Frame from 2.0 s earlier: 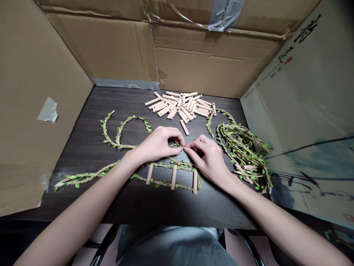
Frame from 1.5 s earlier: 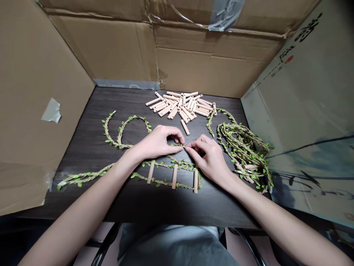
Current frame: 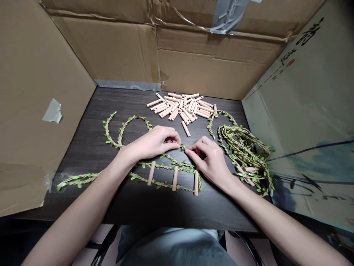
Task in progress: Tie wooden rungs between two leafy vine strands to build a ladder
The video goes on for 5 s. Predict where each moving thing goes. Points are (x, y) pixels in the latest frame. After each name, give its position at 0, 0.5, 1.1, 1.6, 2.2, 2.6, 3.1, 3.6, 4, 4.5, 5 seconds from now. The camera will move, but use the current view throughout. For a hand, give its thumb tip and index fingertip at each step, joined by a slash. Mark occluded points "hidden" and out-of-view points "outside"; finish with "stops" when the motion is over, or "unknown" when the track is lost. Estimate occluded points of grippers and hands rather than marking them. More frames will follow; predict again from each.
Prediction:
leafy vine strand: (183, 147) (182, 149) (182, 150) (182, 149) (182, 148) (181, 149) (181, 150) (182, 151) (181, 152) (186, 156) (185, 156)
left hand: (180, 146)/(180, 147) (182, 149)/(181, 149) (181, 148)/(181, 150) (181, 148)/(180, 149) (183, 150)/(183, 151) (182, 150)/(179, 153) (182, 149)/(178, 152) (181, 150)/(183, 150) (181, 149)/(185, 148) (180, 167)/(183, 166) (179, 169)/(178, 167)
right hand: (187, 151)/(188, 150) (183, 155)/(182, 149) (184, 154)/(184, 151) (184, 155)/(184, 153) (184, 154)/(180, 150) (184, 154)/(181, 152) (184, 154)/(180, 152) (186, 157)/(183, 147) (195, 159)/(194, 148) (193, 160)/(196, 156) (192, 160)/(196, 157)

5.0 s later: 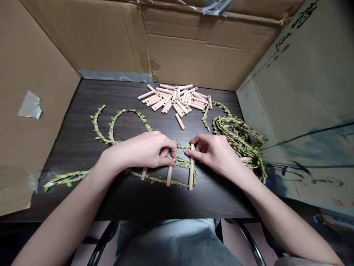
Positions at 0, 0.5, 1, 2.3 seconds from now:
left hand: (174, 163)/(173, 161) (171, 157)/(168, 162) (176, 139)/(176, 142) (175, 140)/(173, 145)

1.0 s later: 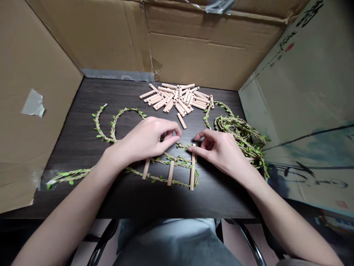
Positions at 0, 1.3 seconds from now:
right hand: (188, 150)/(195, 145) (186, 146)/(187, 150)

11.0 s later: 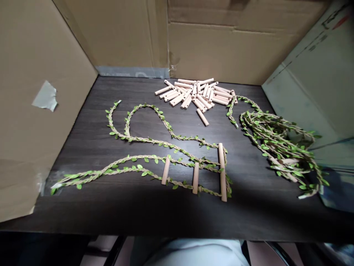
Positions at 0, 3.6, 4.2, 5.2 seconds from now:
leafy vine strand: (185, 139) (185, 139) (199, 141) (201, 142)

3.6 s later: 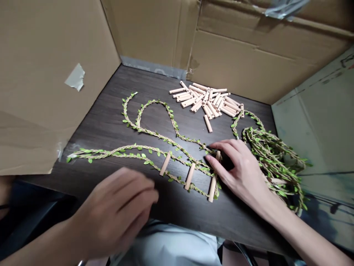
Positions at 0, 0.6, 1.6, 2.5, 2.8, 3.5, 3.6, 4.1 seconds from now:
leafy vine strand: (189, 140) (199, 145) (201, 147) (201, 146) (199, 145) stops
left hand: (147, 202)/(156, 199) (199, 141)/(196, 145) (207, 146)/(205, 147) (207, 145)/(205, 148) (204, 144)/(203, 145) (202, 143)/(200, 146) stops
right hand: (210, 158)/(210, 149) (209, 149)/(208, 152) (210, 149)/(209, 151) (210, 148)/(210, 151) (209, 149)/(209, 151) (207, 149)/(208, 152) stops

